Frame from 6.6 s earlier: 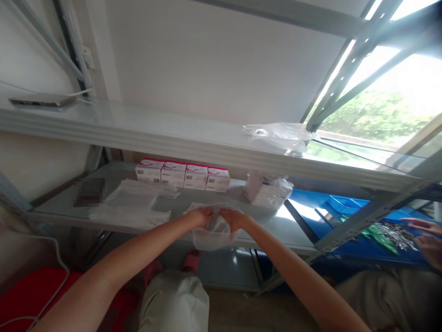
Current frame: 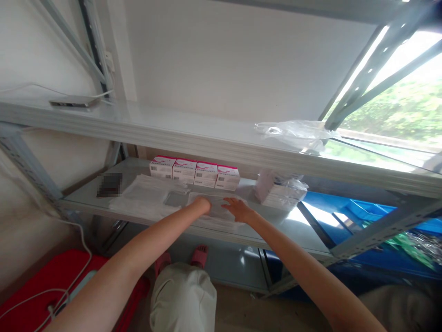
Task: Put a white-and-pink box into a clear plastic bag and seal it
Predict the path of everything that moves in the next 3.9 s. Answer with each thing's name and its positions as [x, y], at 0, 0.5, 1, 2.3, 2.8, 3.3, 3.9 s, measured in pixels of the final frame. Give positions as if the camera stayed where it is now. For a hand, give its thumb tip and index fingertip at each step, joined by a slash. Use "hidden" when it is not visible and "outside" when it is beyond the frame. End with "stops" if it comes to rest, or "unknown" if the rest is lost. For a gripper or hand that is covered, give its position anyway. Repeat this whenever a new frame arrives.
white-and-pink box: [228, 174] [228, 174] [228, 174] hidden [228, 210] [221, 202] [221, 201]

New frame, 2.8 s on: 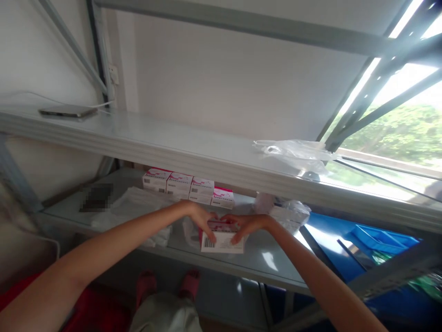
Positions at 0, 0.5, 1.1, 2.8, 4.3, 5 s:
clear plastic bag: [211, 238] [211, 238] [211, 227] [215, 219] [213, 231] [212, 229]
white-and-pink box: [222, 237] [214, 226] [214, 226] [209, 238] stops
left hand: [212, 243]/[218, 223] [205, 233]/[217, 213] [192, 214]/[193, 221] [202, 214]/[196, 194] [229, 212]/[237, 215] [217, 210]/[216, 207]
right hand: [234, 243]/[219, 223] [222, 234]/[214, 211] [230, 233]/[226, 216] [243, 213]/[250, 207] unknown

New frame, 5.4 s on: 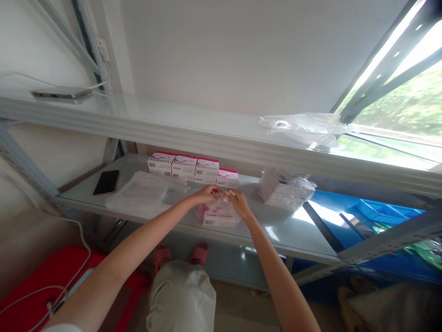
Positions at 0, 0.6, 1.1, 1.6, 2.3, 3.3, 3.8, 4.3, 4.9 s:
clear plastic bag: [220, 208] [217, 208] [218, 210] [220, 213] [274, 218] [270, 202] stops
white-and-pink box: [220, 213] [220, 213] [220, 213] [222, 214] [277, 218] [268, 204] stops
black smartphone: [106, 182] [106, 182] [106, 182] [106, 182] [106, 182] [106, 182] [106, 178] [107, 186] [176, 211]
left hand: [218, 200]/[221, 198] [218, 191]/[222, 191] [201, 196]/[204, 199] [206, 217]/[200, 190] [262, 233]/[254, 200] [133, 183]/[124, 175] [116, 183]/[93, 177] [121, 178]/[109, 174] [173, 222]/[160, 200]
right hand: [224, 192]/[226, 200] [225, 195]/[219, 195] [235, 200]/[233, 204] [230, 226]/[231, 198] [280, 234]/[282, 212] unknown

